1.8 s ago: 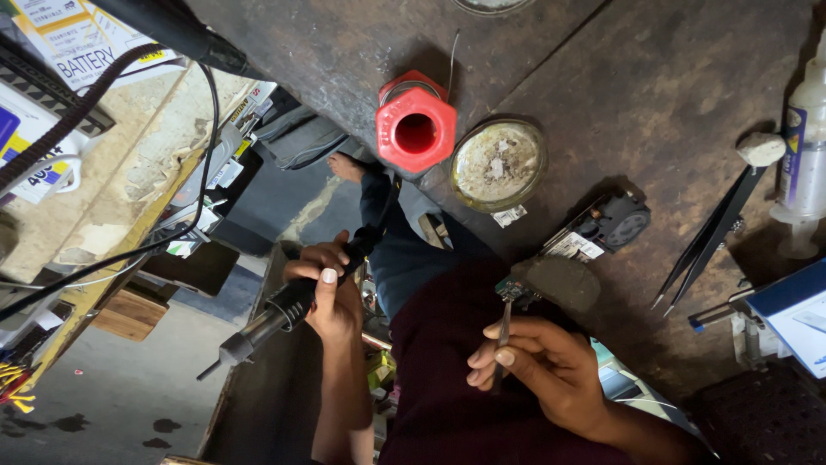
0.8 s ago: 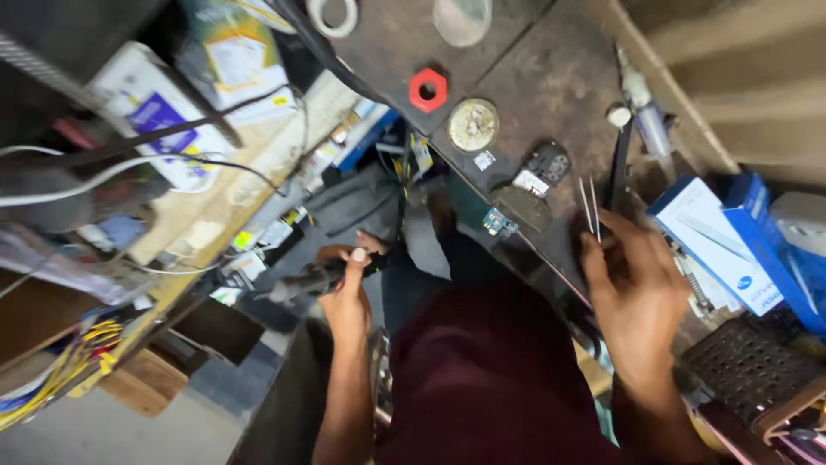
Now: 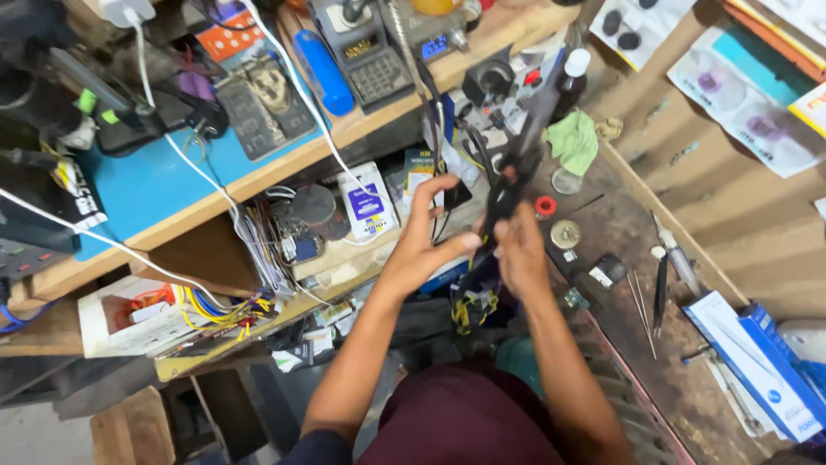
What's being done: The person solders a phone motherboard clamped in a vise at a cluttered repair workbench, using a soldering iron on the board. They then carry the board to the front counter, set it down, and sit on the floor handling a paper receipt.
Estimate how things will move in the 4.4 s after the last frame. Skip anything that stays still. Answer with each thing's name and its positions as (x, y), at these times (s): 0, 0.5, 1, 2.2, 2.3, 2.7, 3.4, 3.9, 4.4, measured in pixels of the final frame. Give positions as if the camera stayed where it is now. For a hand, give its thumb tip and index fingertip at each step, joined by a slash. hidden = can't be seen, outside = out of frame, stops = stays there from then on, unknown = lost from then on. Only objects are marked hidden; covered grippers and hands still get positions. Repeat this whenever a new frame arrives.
black hot air gun: (514, 174) (521, 76) (506, 73) (497, 78) (496, 76) (492, 91) stops
dark oval pad: (591, 289) (591, 289) (591, 289) (591, 289) (591, 289) (591, 289) (595, 298) (607, 261) (620, 224)
left hand: (471, 241)/(450, 185) (388, 300)/(393, 298) (381, 311)/(386, 312) (390, 324)/(395, 326) (390, 323)/(395, 324) (423, 329)/(421, 328) (601, 313)/(583, 268) (616, 246)/(609, 203) (595, 299)/(574, 266)
right hand: (502, 227)/(498, 214) (497, 124)/(524, 115) (479, 116)/(515, 112) (482, 126)/(501, 110) (483, 125)/(506, 104) (477, 249)/(485, 224) (634, 347)/(644, 332) (634, 376)/(645, 365) (638, 326)/(639, 312)

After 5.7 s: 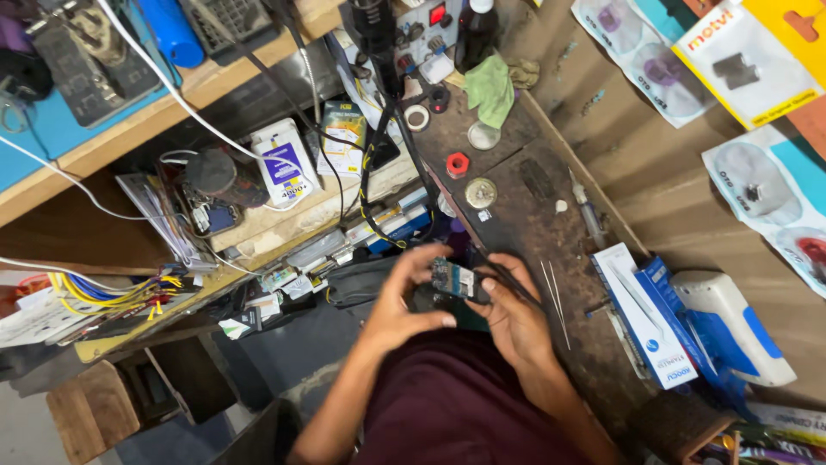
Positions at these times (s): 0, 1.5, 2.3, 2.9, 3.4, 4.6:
black tweezers: (511, 280) (529, 219) (263, 406) outside outside outside
blue phone motherboard: (461, 282) (377, 281) outside outside outside outside
left hand: (453, 319)/(443, 251) (385, 298)/(398, 279) outside/(319, 400) outside outside outside
right hand: (490, 283)/(494, 258) (518, 214)/(528, 203) (332, 345)/(330, 328) (229, 453)/(225, 419) (210, 447)/(212, 414) (260, 416)/(255, 390)

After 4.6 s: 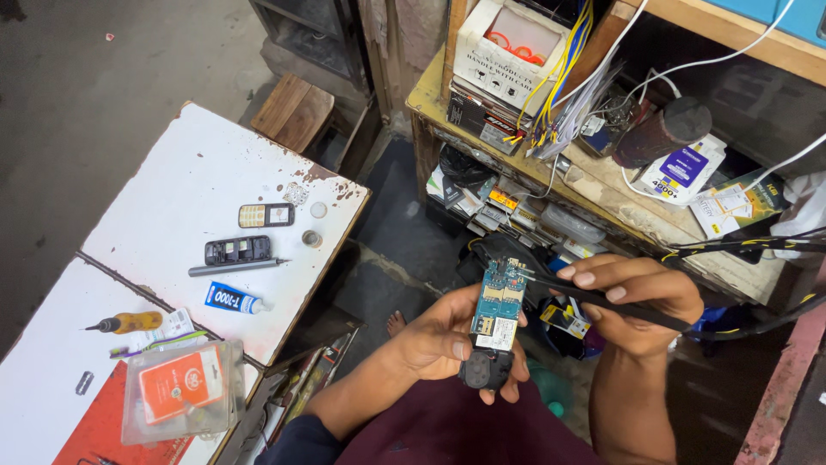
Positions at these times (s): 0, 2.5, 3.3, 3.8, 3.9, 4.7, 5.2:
black tweezers: (604, 301) (271, 193) stops
blue phone motherboard: (494, 323) (456, 300) (468, 316) (471, 316) (470, 316) (471, 322) (472, 323)
left hand: (462, 344)/(516, 315) (433, 324)/(480, 306) (450, 352)/(490, 326) (451, 352)/(490, 326) (451, 352)/(491, 326) (452, 359)/(490, 332) (455, 359)/(492, 333)
right hand: (590, 305)/(618, 292) (761, 228)/(786, 199) (554, 296)/(564, 274) (554, 297)/(562, 272) (553, 296)/(561, 271) (555, 301)/(563, 276) (553, 305)/(563, 278)

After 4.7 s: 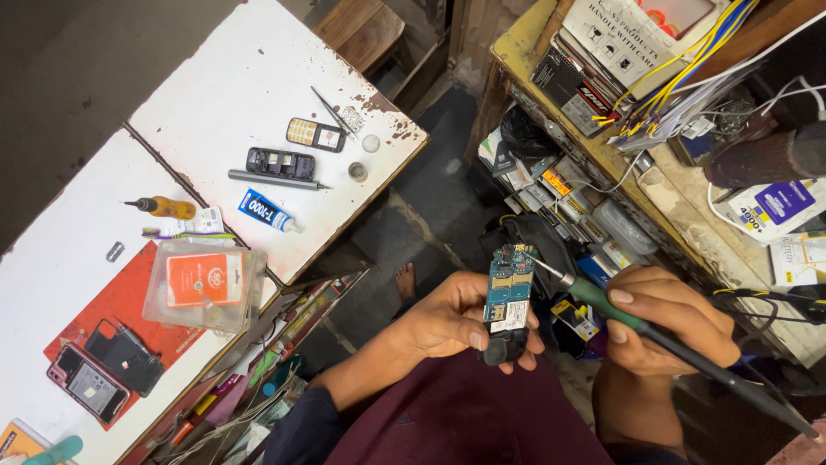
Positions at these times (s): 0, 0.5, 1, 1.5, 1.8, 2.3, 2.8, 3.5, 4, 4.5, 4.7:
blue phone motherboard: (508, 304) (509, 305) (511, 307) (512, 308) (513, 310) (513, 312) (514, 310) (515, 314) stops
green and black soldering iron: (626, 316) (624, 319) (626, 320) (634, 329) (631, 329) (632, 331) (631, 328) (638, 327) (648, 334) stops
left hand: (480, 335)/(523, 318) (483, 336)/(525, 320) (489, 341)/(528, 322) (485, 340)/(527, 324) (483, 342)/(527, 326) (483, 344)/(527, 327) (485, 343)/(528, 327) (487, 347)/(528, 330) stops
right hand: (611, 310)/(629, 286) (607, 313)/(628, 288) (611, 317)/(630, 293) (617, 326)/(639, 305) (614, 328)/(640, 304) (616, 329)/(640, 305) (615, 326)/(640, 302) (624, 328)/(644, 300) (639, 336)/(656, 307) (630, 337)/(650, 307) (632, 337)/(651, 306)

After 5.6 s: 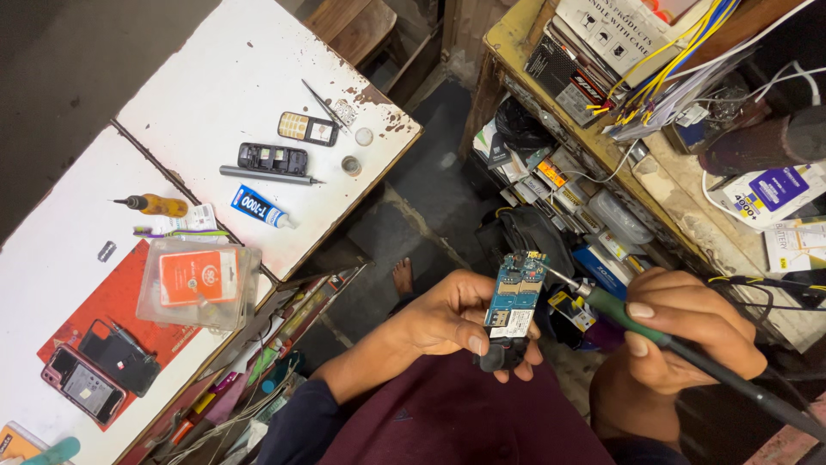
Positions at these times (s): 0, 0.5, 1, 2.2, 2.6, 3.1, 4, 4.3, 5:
left hand: (479, 340)/(526, 326) (480, 339)/(525, 328) (480, 339)/(526, 325) (481, 344)/(531, 286) (482, 348)/(534, 278) stops

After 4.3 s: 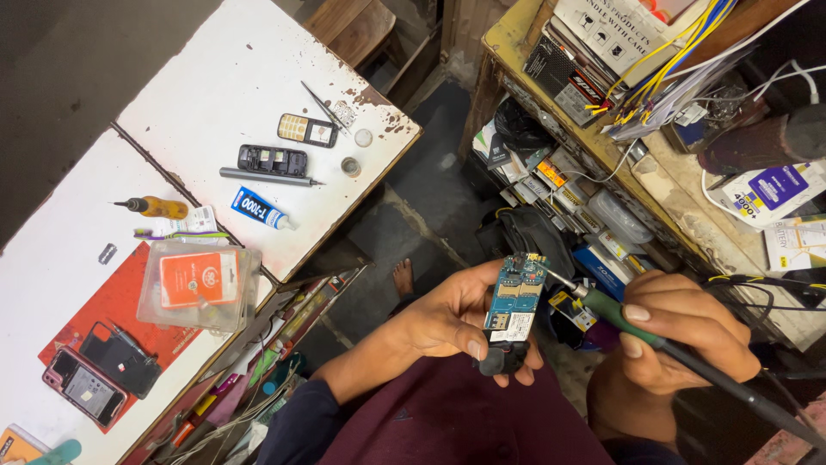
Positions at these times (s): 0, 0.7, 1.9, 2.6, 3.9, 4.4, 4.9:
green and black soldering iron: (638, 329) (637, 330) (636, 331) (633, 332) (638, 335) (646, 346) (657, 352)
right hand: (623, 329)/(648, 303) (624, 328)/(649, 305) (623, 333)/(647, 307) (621, 332)/(645, 306) (626, 339)/(649, 313) (633, 348)/(659, 325) (640, 355)/(666, 332)

